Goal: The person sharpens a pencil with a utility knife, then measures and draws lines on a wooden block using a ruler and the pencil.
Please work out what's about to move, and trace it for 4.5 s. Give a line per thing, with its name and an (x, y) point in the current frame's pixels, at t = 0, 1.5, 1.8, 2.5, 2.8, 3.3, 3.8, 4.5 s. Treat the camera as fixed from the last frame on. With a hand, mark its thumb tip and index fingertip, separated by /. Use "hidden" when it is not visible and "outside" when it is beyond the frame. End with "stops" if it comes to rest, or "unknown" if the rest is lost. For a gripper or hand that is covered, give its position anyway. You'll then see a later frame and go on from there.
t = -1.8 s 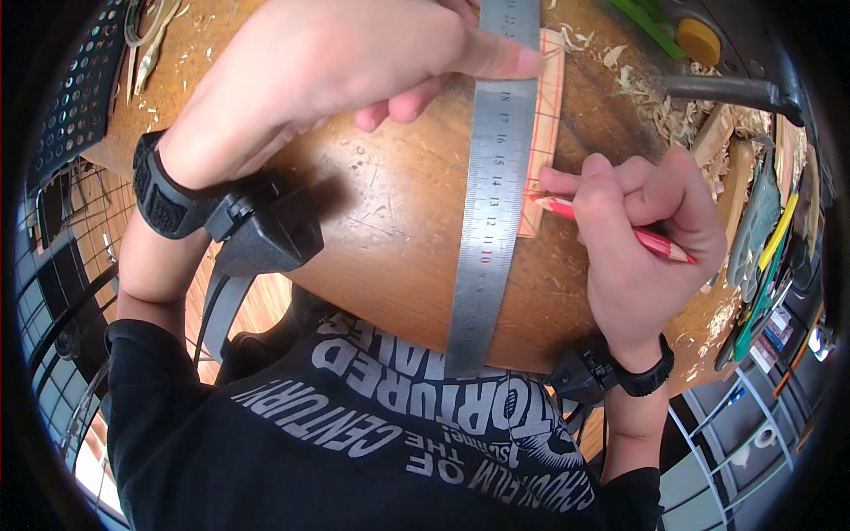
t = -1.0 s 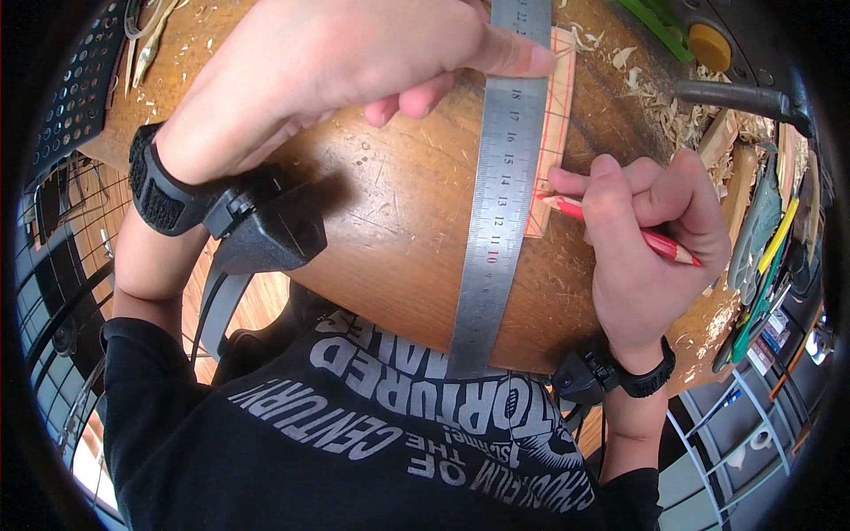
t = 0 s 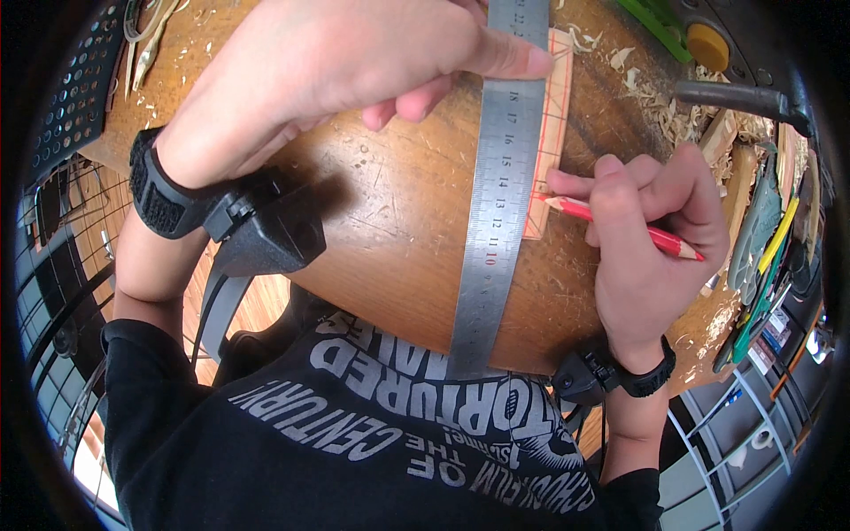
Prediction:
steel try square ruler: (511, 119) (516, 119) (516, 120) (518, 120) (518, 120) (521, 120) (520, 120) (522, 100)
red pencil: (623, 228) hidden hidden (621, 230) (621, 231) (622, 232) (643, 225) (674, 214)
left hand: (558, 65)/(509, 50) (566, 65)/(519, 50) (560, 69)/(514, 53) (568, 69)/(518, 51) (564, 68)/(516, 49) (575, 68)/(526, 51) (566, 69)/(522, 51) (551, 65)/(503, 28)

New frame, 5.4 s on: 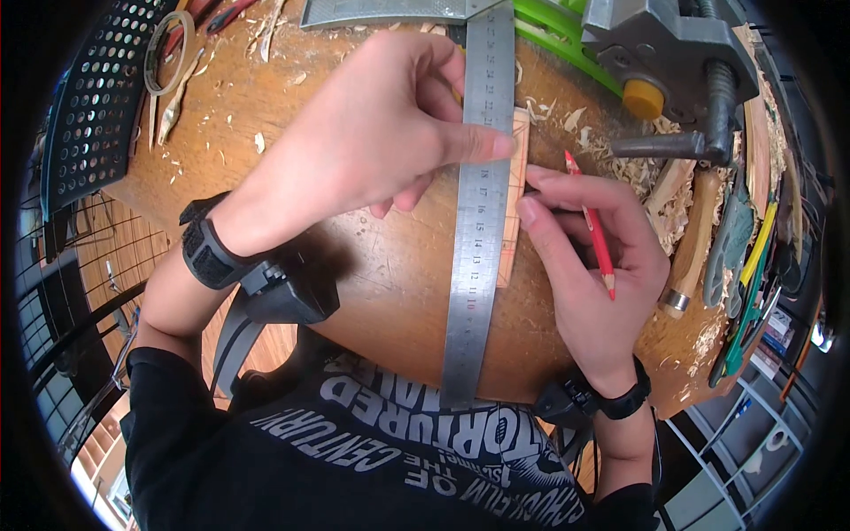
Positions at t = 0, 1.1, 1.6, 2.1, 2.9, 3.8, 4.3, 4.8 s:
red pencil: (592, 224) (593, 223) (594, 223) (593, 223) (582, 281) (570, 281) (569, 290) (567, 298)
left hand: (506, 145)/(470, 114) (512, 145)/(475, 111) (512, 145)/(476, 114) (512, 146)/(475, 112) (509, 145)/(477, 106) (517, 141)/(480, 132) (514, 144)/(476, 131) (516, 144)/(481, 136)
right hand: (533, 210)/(546, 187) (530, 213)/(547, 190) (529, 212)/(547, 190) (543, 206)/(548, 189) (553, 225)/(597, 270) (546, 230)/(587, 279) (543, 236)/(585, 290) (541, 242)/(583, 298)

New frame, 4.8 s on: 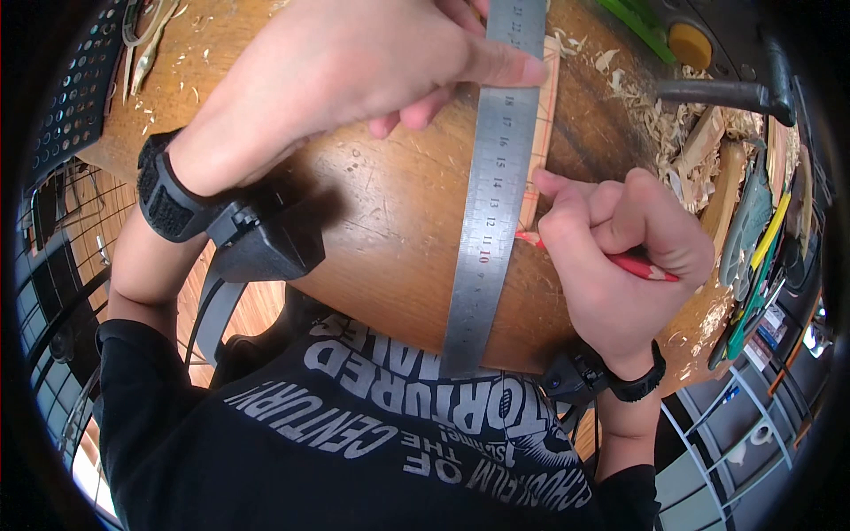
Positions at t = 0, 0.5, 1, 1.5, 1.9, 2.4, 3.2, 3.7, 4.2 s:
red pencil: (599, 256) (603, 254) (612, 243) (613, 240) (605, 232) stops
left hand: (549, 68)/(506, 56) (539, 68)/(496, 53) (541, 59)/(503, 47) (542, 64)/(497, 48) stops
right hand: (570, 189)/(619, 258) (581, 183)/(630, 247) (590, 168)/(630, 231) (590, 167)/(629, 229) (582, 164)/(624, 226) (581, 164)/(619, 224) (577, 165)/(620, 228) (578, 161)/(621, 223) (579, 165)/(621, 231)

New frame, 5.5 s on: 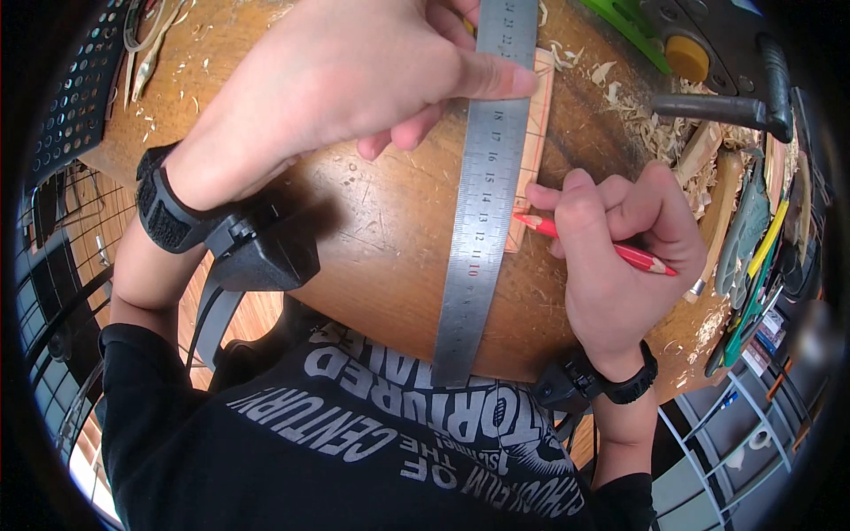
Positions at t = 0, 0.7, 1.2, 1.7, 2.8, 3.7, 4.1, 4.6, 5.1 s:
steel try square ruler: (497, 122) (498, 123) (497, 125) (498, 125) (498, 126) (497, 125) (485, 117) (480, 121) (479, 113)
red pencil: (596, 244) (596, 243) (595, 244) (594, 251) (595, 244) (591, 273) (604, 257) (602, 245) (645, 252)
left hand: (548, 79)/(496, 66) (543, 85)/(499, 70) (541, 78)/(498, 71) (548, 78)/(506, 69) (545, 81)/(501, 68) (547, 77)/(496, 60) (557, 59)/(504, 41) (528, 76)/(480, 55) (532, 68)/(502, 28)
right hand: (574, 176)/(618, 239) (572, 175)/(614, 239) (572, 174)/(616, 242) (570, 185)/(612, 248) (569, 180)/(612, 243) (563, 200)/(611, 265) (588, 177)/(619, 247) (574, 172)/(614, 233) (654, 171)/(655, 230)

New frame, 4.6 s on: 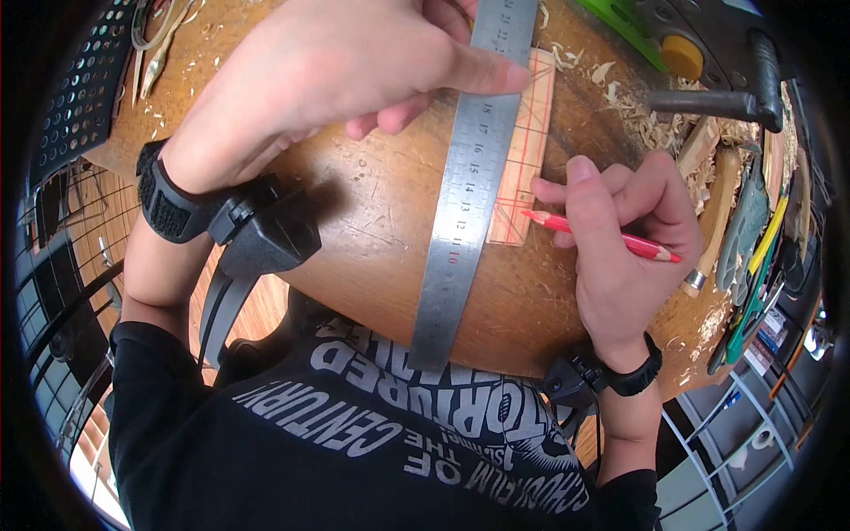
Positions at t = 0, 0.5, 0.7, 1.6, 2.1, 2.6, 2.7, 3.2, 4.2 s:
steel try square ruler: (486, 118) (480, 114) (473, 109) (300, 82) (324, 73) (373, 131) stops
red pencil: (603, 236) (645, 242) (656, 219) (660, 249) (671, 243) (675, 241) (671, 245) (674, 255) (619, 246)
left hand: (531, 76)/(485, 56) (535, 68)/(506, 31) (511, 73)/(477, 28) (281, 1)/(253, 13) outside/(292, 9) outside outside (517, 150)/(607, 135) (494, 144)/(567, 142)
right hand: (575, 167)/(614, 225) (651, 164)/(654, 221) (637, 148)/(666, 204) (626, 191)/(659, 237) (645, 186)/(673, 229) (660, 177)/(667, 222) (657, 183)/(668, 229) (664, 182)/(655, 211) (565, 192)/(612, 225)

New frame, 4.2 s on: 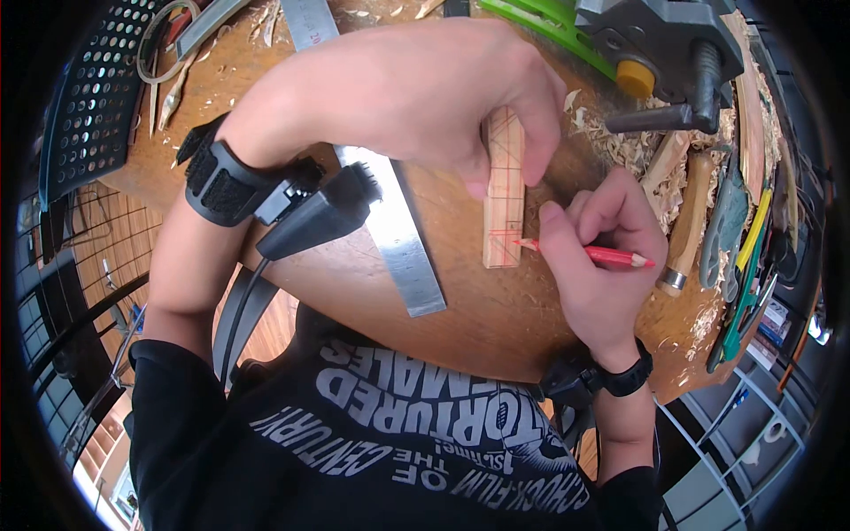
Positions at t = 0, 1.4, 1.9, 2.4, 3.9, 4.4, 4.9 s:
red pencil: (587, 254) (577, 242) (576, 242) (577, 244) hidden hidden (578, 237)
left hand: (474, 175)/(535, 169) (484, 171)/(540, 191) (488, 175)/(541, 178) (490, 185)/(548, 185) (493, 186)/(550, 187) (498, 194)/(555, 188) unknown

